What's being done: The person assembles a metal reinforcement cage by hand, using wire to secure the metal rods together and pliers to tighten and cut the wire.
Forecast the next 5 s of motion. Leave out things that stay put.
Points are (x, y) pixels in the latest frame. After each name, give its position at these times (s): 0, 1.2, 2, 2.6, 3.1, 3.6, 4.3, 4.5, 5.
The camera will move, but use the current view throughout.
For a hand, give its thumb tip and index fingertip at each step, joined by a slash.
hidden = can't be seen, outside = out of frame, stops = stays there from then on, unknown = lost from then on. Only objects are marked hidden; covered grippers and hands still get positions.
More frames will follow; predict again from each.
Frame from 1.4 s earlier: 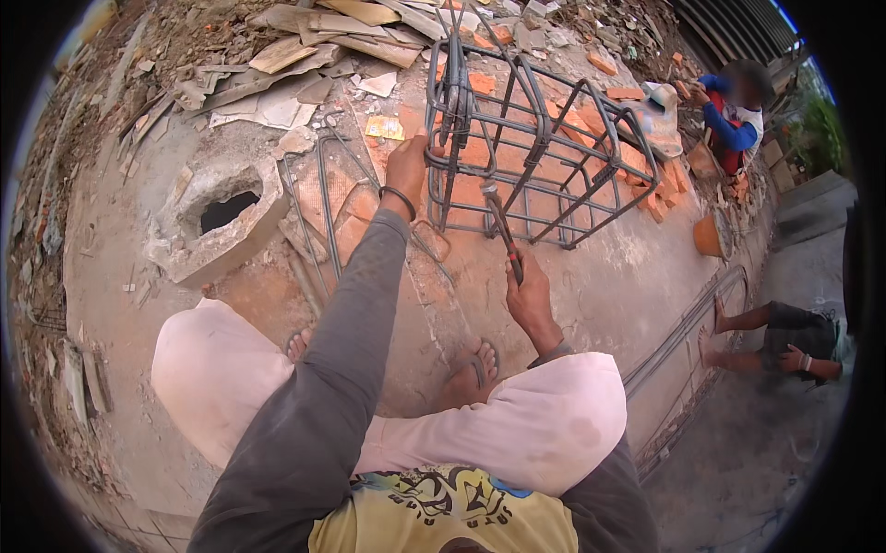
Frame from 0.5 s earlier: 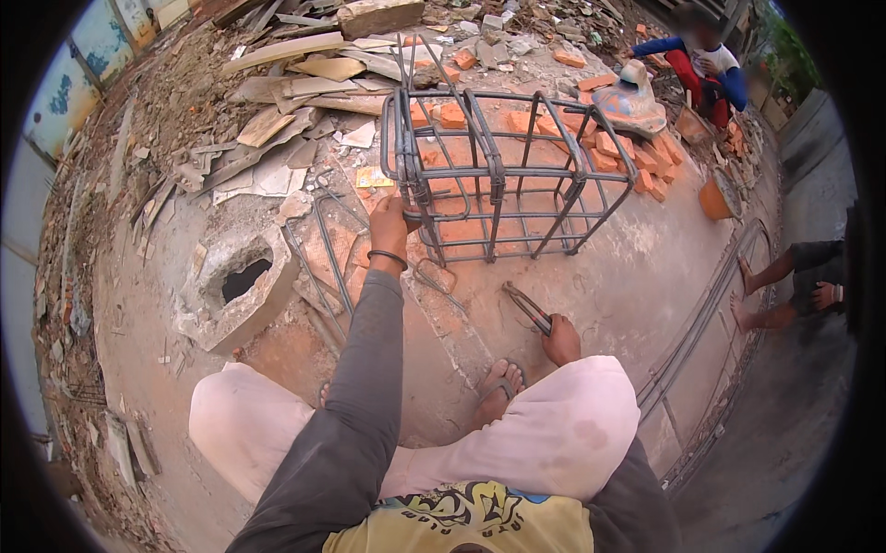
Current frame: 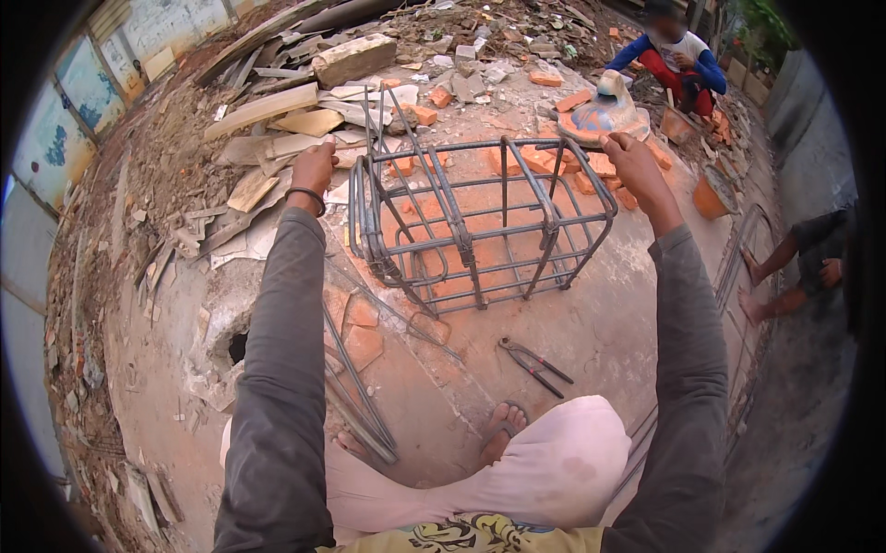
steel rebar cage with long rods: (478, 221) (516, 208) (517, 241) (508, 236) (518, 241) (519, 235) (498, 244) (499, 246) (508, 233)
left hand: (333, 137)/(335, 153) (441, 174)/(451, 185) (443, 235)/(442, 223) (462, 221)/(450, 216) (469, 207)/(458, 191) (481, 155)/(477, 144) (471, 148)/(466, 144) (467, 155)/(468, 152) (442, 151)/(447, 142)
right hand: (606, 136)/(607, 143) (642, 201)/(620, 211) (499, 215)/(484, 196) (467, 226)/(458, 212) (486, 215)/(489, 207) (480, 188)/(480, 197) (480, 160)/(483, 174) stops

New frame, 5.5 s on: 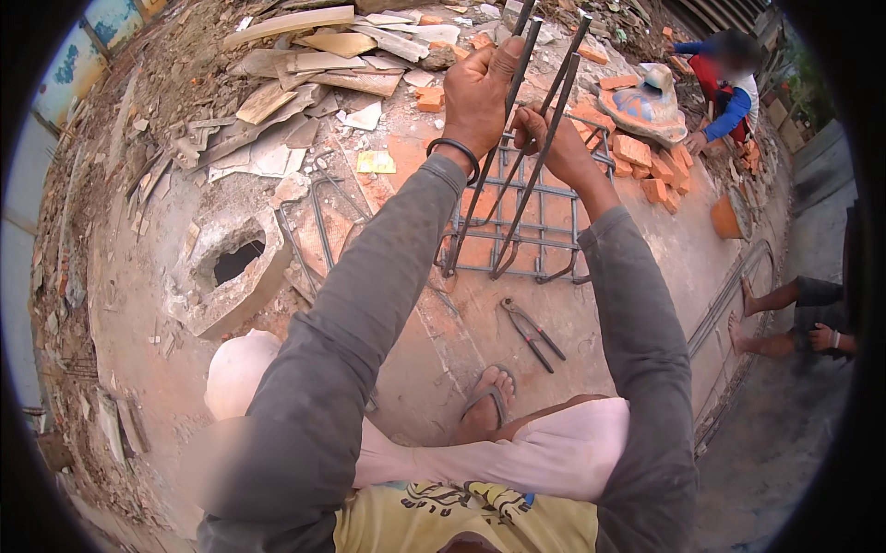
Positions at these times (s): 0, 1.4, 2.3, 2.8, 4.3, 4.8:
steel rebar cage with long rods: (523, 200) (505, 217) (523, 216) (526, 213) (523, 215) (547, 220)
left hand: (514, 47)/(515, 83) outside/(553, 13) outside outside (501, 13)/(497, 31) outside/(523, 29)
right hand: (520, 112)/(520, 132) (520, 43)/(515, 60) (519, 72)/(502, 107) (503, 66)/(486, 96) (531, 38)/(532, 58) (508, 48)/(517, 65)

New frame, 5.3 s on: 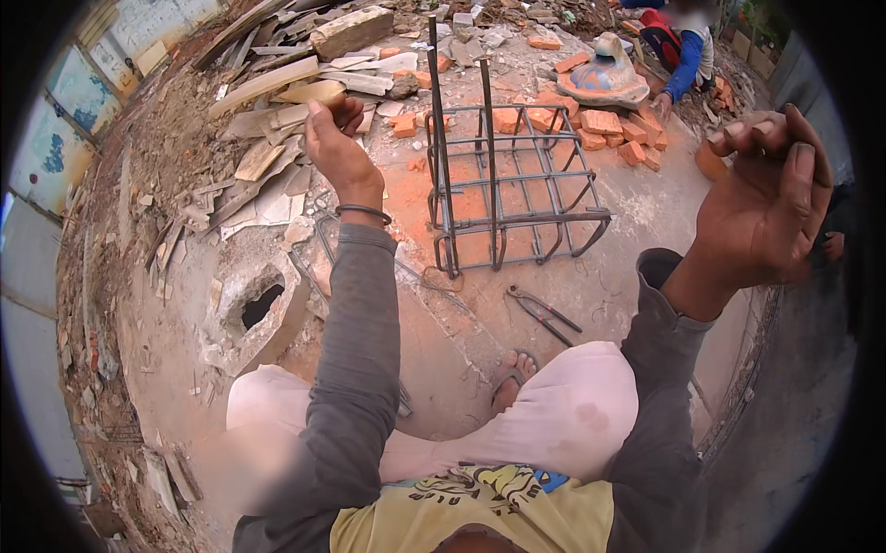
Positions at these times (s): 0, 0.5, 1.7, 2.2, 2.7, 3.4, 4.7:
steel rebar cage with long rods: (509, 189) (502, 191) (490, 175) (502, 191) (507, 179) (529, 218) (522, 197)
left hand: (310, 105)/(344, 100) (422, 205)/(426, 208) (472, 193)/(474, 189) (470, 196)/(462, 185) (473, 193)/(458, 191) (526, 216)/(508, 229) (575, 218)/(559, 198)
right hand: (789, 158)/(774, 110) (502, 123)/(501, 124) (469, 92)/(474, 111) (548, 246)/(534, 252) (532, 216)/(525, 219) (583, 196)/(577, 196) (603, 275)/(605, 270)

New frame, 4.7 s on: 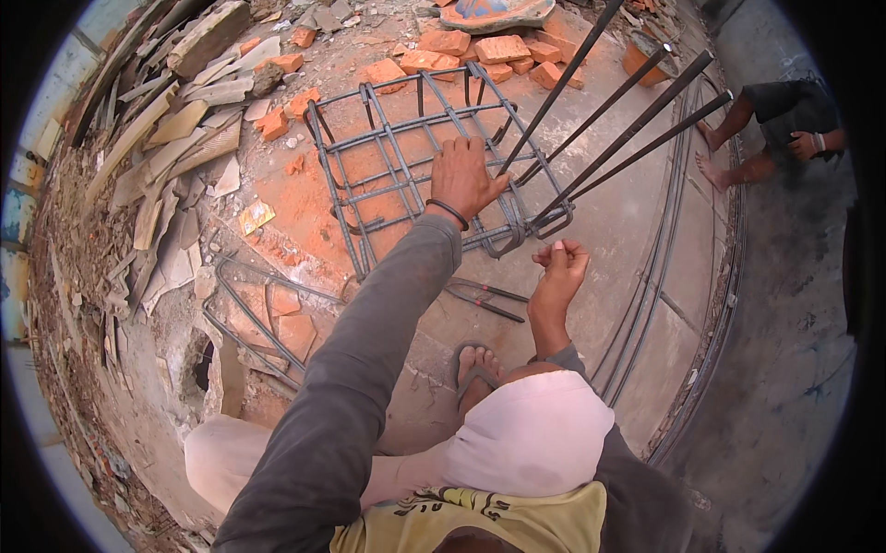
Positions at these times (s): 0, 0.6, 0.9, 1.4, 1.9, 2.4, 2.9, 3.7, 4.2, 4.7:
steel rebar cage with long rods: (429, 169) (429, 176) (435, 180) (414, 185) (412, 178) (400, 168) (421, 173) (425, 170) (399, 167) (414, 167)
left hand: (504, 177)/(477, 157) (308, 139)/(296, 153) (333, 126)/(342, 143) (310, 171)/(324, 188) (343, 220)/(355, 230) (307, 230)/(272, 218) outside outside (465, 127)/(464, 104) (338, 136)/(330, 110)
right hand: (554, 242)/(554, 233) (498, 169)/(500, 173) (506, 162)/(502, 172) (488, 134)/(482, 144) (458, 105)/(458, 119) (461, 58)/(465, 55) (476, 17)/(472, 24) (484, 18)/(483, 32) (488, 23)/(485, 31) (502, 18)/(497, 26)

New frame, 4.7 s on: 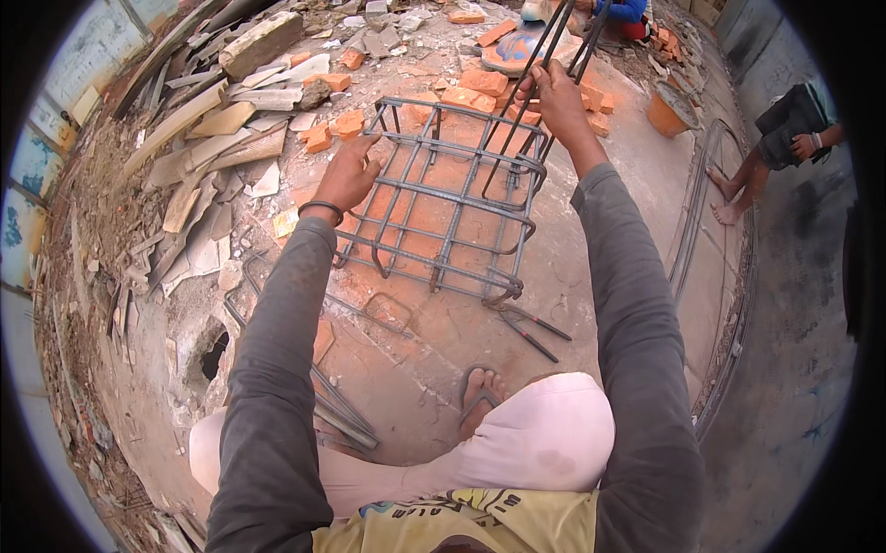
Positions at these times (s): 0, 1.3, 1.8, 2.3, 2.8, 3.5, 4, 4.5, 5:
steel rebar cage with long rods: (443, 198) (463, 210) (426, 193) stops
thin tie wire: hidden hidden (269, 336) (209, 216) (198, 99) hidden hidden hidden hidden
left hand: (381, 159)/(375, 136) (362, 408)/(360, 401) (265, 327)/(269, 316) (277, 292)/(281, 283) (212, 215)/(247, 200) unknown
right hand: (534, 68)/(530, 76) (555, 99)/(562, 90) (254, 333)/(237, 302) (144, 10)/(166, 37) outside unknown

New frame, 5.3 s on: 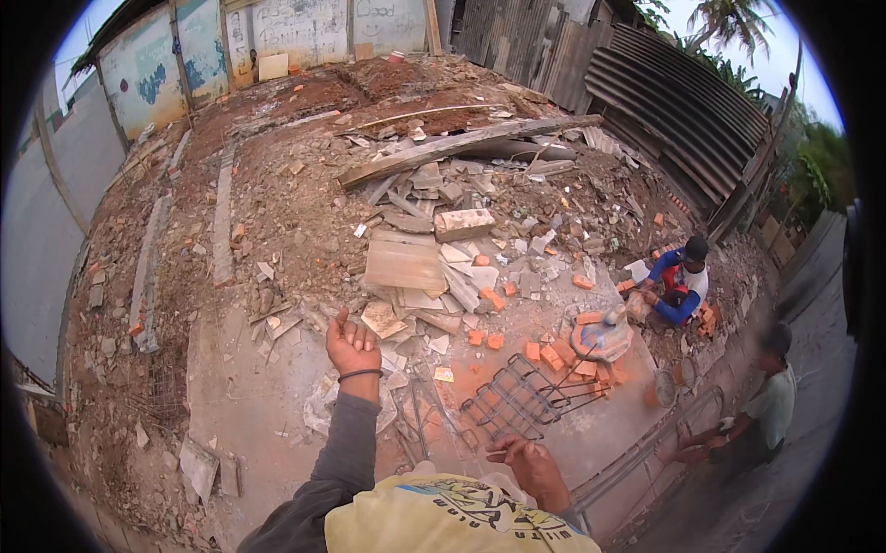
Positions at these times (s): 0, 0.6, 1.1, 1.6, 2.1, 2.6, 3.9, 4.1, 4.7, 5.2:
thin tie wire: (415, 384) (395, 383) (388, 371) (438, 384) (539, 398) (580, 384) (546, 373) (571, 365) (551, 422) (531, 397)
left hand: (330, 317)/(343, 309) (305, 297)/(322, 293) (282, 320)/(290, 319) (359, 309)/(367, 309) (482, 320)/(488, 314) (496, 330)/(501, 326) (518, 279)/(524, 278) (503, 291)/(507, 292) (491, 358)/(496, 358) (487, 338)/(490, 339)
right hand: (509, 454)/(503, 460) (461, 458)/(456, 455) (474, 414)/(462, 417) (506, 430)/(509, 426) (584, 443)/(579, 441) (628, 407)/(620, 411) (570, 439)/(568, 443) (638, 406)/(625, 407) (620, 448)/(612, 445) (587, 430)/(579, 430)

